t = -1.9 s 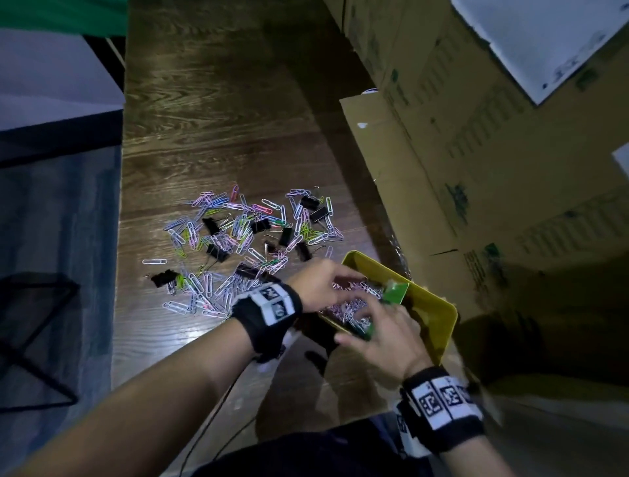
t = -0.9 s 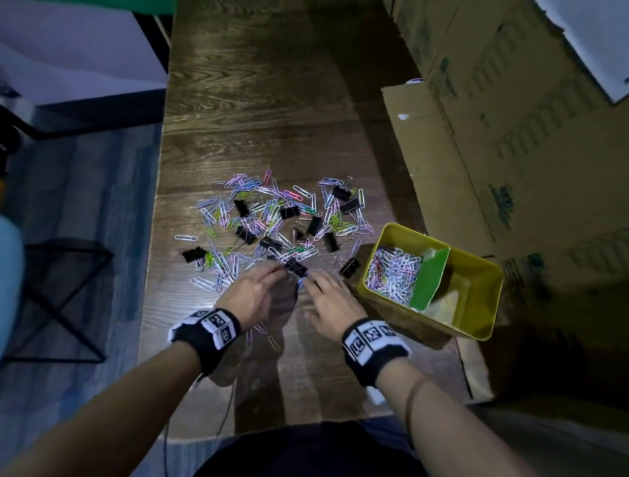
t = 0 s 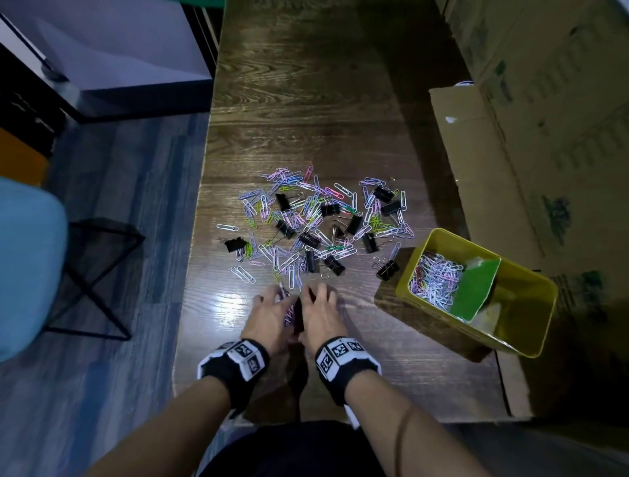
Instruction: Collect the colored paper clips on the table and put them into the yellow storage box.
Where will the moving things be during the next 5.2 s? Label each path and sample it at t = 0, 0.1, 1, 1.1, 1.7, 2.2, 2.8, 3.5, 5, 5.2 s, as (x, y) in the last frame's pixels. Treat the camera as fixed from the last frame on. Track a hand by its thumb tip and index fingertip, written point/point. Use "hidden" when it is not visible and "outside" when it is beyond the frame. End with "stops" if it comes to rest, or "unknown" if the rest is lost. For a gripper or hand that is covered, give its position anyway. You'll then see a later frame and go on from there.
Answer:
bunch of colored paper clips: (289, 311) (293, 310) (296, 313) (295, 312) (269, 300) (423, 246) hidden hidden hidden hidden
bunch of colored paper clips: hidden hidden hidden hidden (297, 315) (301, 314) (305, 313) (312, 310) (331, 277) (416, 264)
left hand: (289, 326)/(295, 295) (284, 326)/(296, 305) (284, 330)/(282, 328) (283, 327)/(282, 328) (274, 309)/(279, 304) (418, 261)/(428, 252) (330, 271)/(337, 273) (307, 337)/(311, 289) (333, 279)/(335, 276) (416, 265)/(420, 260)
right hand: (298, 333)/(307, 283) (308, 327)/(302, 289) (320, 323)/(314, 315) (321, 320)/(316, 311) (317, 315)/(311, 306) (459, 246)/(452, 242) (400, 296)/(392, 287) (320, 336)/(322, 311) (378, 283)/(378, 271) (458, 255)/(466, 240)

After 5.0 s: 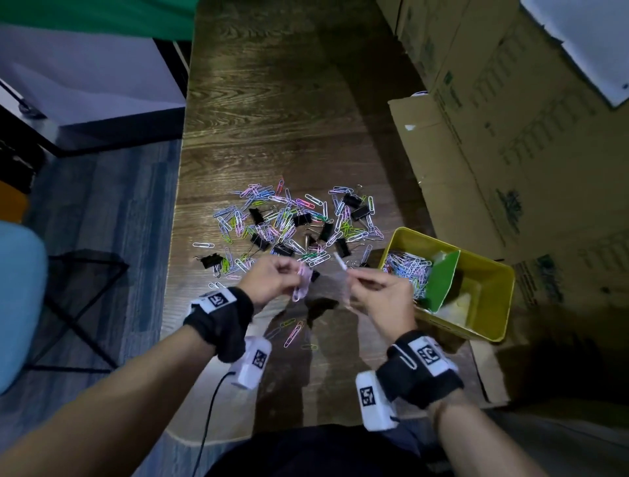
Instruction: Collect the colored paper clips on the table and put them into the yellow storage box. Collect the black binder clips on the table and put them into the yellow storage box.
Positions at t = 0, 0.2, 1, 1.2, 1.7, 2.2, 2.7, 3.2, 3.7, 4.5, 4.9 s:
black binder clip: (211, 260) (211, 260) (211, 260) (211, 260) (211, 260) (211, 260) (211, 260) (211, 260) (211, 260) (212, 258) (197, 244)
bunch of colored paper clips: (302, 281) (377, 261) hidden hidden hidden hidden hidden hidden hidden hidden hidden
few colored paper clips: (293, 334) (293, 334) (293, 334) (293, 334) (295, 331) (298, 327) (291, 316) (283, 305) (415, 253) hidden hidden
left hand: (306, 284)/(308, 281) (381, 262)/(383, 257) (257, 323)/(270, 310) (235, 360)/(242, 339) (294, 341)/(284, 310) (294, 340)/(295, 327) (286, 340)/(289, 330) (282, 314)/(281, 316) (410, 268)/(412, 264) (226, 275)/(216, 249) (209, 257)/(214, 251)
right hand: (347, 283)/(346, 271) (415, 249)/(420, 234) (367, 287)/(358, 274) (334, 334)/(315, 314) (308, 334)/(295, 307) (311, 341)/(313, 330) (318, 330)/(315, 328) (317, 336)/(318, 342) (423, 258)/(427, 262) (304, 278)/(301, 270) (280, 281)/(282, 278)

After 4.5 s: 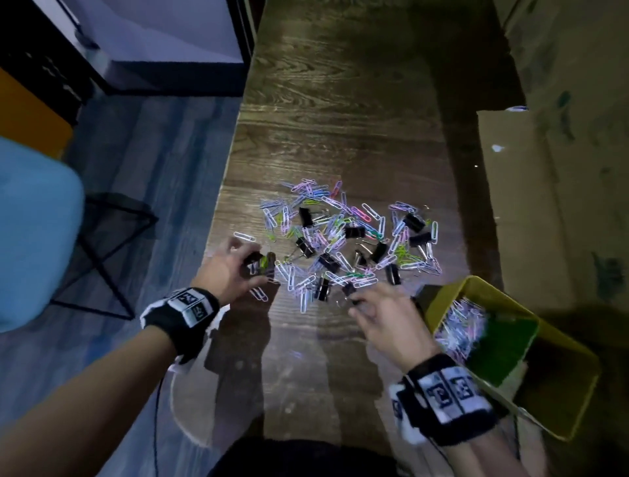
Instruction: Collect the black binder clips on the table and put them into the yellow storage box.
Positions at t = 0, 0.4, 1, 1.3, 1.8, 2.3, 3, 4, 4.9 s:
black binder clip: (254, 263) (246, 249) (256, 200) stops
black binder clip: (306, 247) (306, 247) (305, 244) (311, 241) (330, 205) stops
black binder clip: (329, 263) (329, 263) (329, 263) (332, 260) (361, 240) stops
bunch of colored paper clips: hidden hidden hidden hidden (301, 277) (301, 277) (302, 277) (290, 288) (296, 310)
left hand: (263, 280)/(257, 248) (248, 257)/(254, 251) (315, 252)/(315, 230) (309, 232)/(310, 233) (276, 229)/(289, 220) (287, 244)/(294, 219) (305, 261)/(308, 232) (290, 266)/(293, 243) (307, 262)/(307, 234)
right hand: (351, 311)/(348, 299) (319, 299)/(320, 294) (320, 272)/(330, 250) (337, 252)/(338, 262) (352, 258)/(348, 245) (329, 301)/(322, 272) (317, 297)/(311, 266) (303, 308)/(299, 272) (301, 362)/(327, 300)

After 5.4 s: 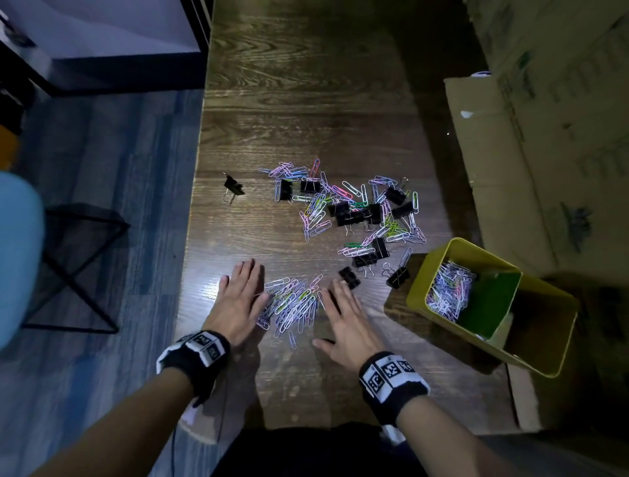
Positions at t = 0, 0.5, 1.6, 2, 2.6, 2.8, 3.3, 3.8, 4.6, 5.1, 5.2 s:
bunch of colored paper clips: (292, 303) (290, 303) (288, 288) (462, 284) hidden hidden hidden hidden hidden hidden hidden
few colored paper clips: hidden hidden (382, 301) (500, 275) (469, 274) hidden hidden hidden hidden hidden hidden
bunch of colored paper clips: hidden hidden (303, 306) (303, 306) (303, 306) (307, 323) (302, 327) (306, 324) (308, 324) (275, 318) (282, 313)
few colored paper clips: hidden hidden hidden hidden hidden hidden hidden hidden hidden (334, 306) (347, 299)
left hand: (270, 294)/(260, 265) (287, 314)/(271, 281) (284, 281)/(288, 276) (459, 281)/(460, 277) (370, 258)/(377, 258) (316, 288)/(312, 262) (275, 335)/(250, 314) (309, 352)/(284, 303) (303, 319)/(303, 318) (277, 316)/(279, 306) (280, 310)/(285, 300)
right hand: (313, 336)/(325, 283) (294, 327)/(309, 279) (369, 302)/(373, 285) (478, 270)/(490, 264) (458, 264)/(456, 252) (394, 327)/(393, 334) (335, 343)/(353, 344) (315, 347)/(319, 286) (331, 319)/(325, 315) (322, 316)/(338, 323) (331, 313)/(346, 320)

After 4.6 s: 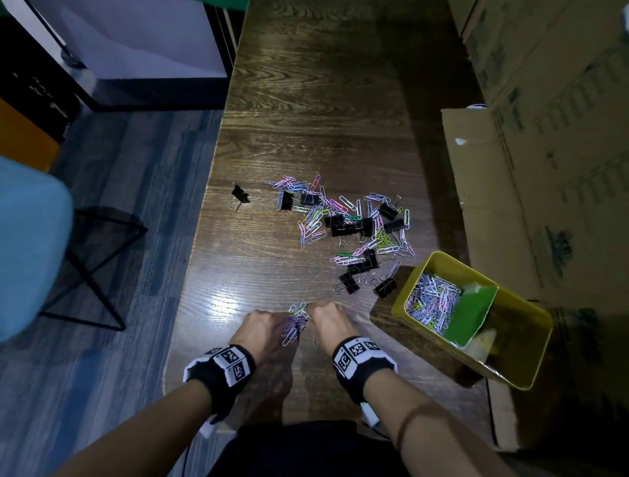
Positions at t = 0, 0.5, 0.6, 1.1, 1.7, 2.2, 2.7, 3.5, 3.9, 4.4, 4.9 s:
bunch of colored paper clips: (295, 323) (264, 313) (269, 308) (451, 289) hidden hidden hidden hidden hidden hidden hidden
few colored paper clips: hidden (321, 308) (331, 301) (486, 280) hidden hidden hidden hidden hidden hidden hidden
bunch of colored paper clips: hidden (294, 320) (294, 320) (294, 320) (294, 320) (303, 325) (302, 323) (298, 315) (327, 292) (462, 288) hidden
left hand: (291, 319)/(292, 318) (267, 314)/(270, 304) (269, 306)/(275, 298) (445, 284)/(445, 277) (333, 277)/(337, 275) (306, 337)/(303, 302) (295, 331)/(299, 313) (288, 321)/(288, 311) (319, 291)/(322, 282) (451, 299)/(449, 287) (362, 273)/(368, 272)
right hand: (319, 322)/(314, 318) (309, 316)/(323, 324) (315, 312)/(329, 320) (464, 282)/(469, 284) (432, 302)/(434, 290) (334, 322)/(328, 299) (312, 334)/(303, 305) (307, 316)/(313, 315) (339, 305)/(340, 297) (462, 290)/(467, 287) (431, 290)/(434, 270)

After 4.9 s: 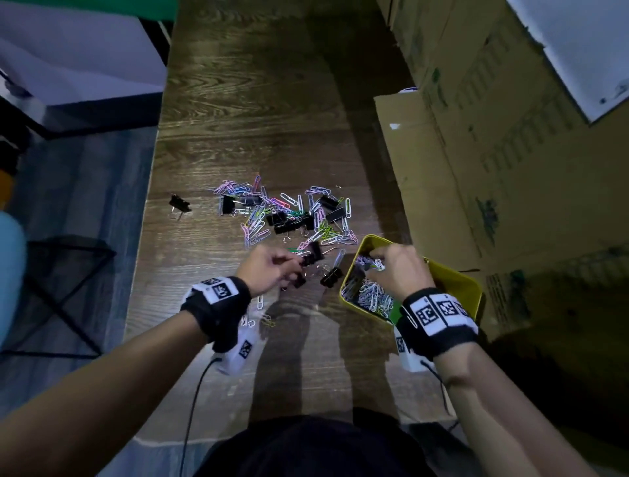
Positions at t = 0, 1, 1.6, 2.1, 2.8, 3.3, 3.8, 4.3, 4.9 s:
few colored paper clips: (259, 311) (257, 311) (258, 314) (259, 314) (244, 312) (217, 323) (244, 306) (273, 288) (373, 266)
left hand: (297, 266)/(302, 264) (245, 333)/(252, 340) (248, 321)/(254, 305) (242, 320)/(250, 305) (246, 314)/(250, 313) (228, 309)/(224, 314) (241, 328)/(246, 323) (273, 280)/(271, 289) (361, 259)/(370, 262)
right hand: (367, 273)/(370, 254) (261, 316)/(264, 302) (274, 322)/(277, 325) (275, 322)/(275, 324) (273, 305)/(269, 298) (277, 315)/(277, 310) (292, 316)/(282, 308) (322, 276)/(324, 284) (376, 267)/(380, 257)

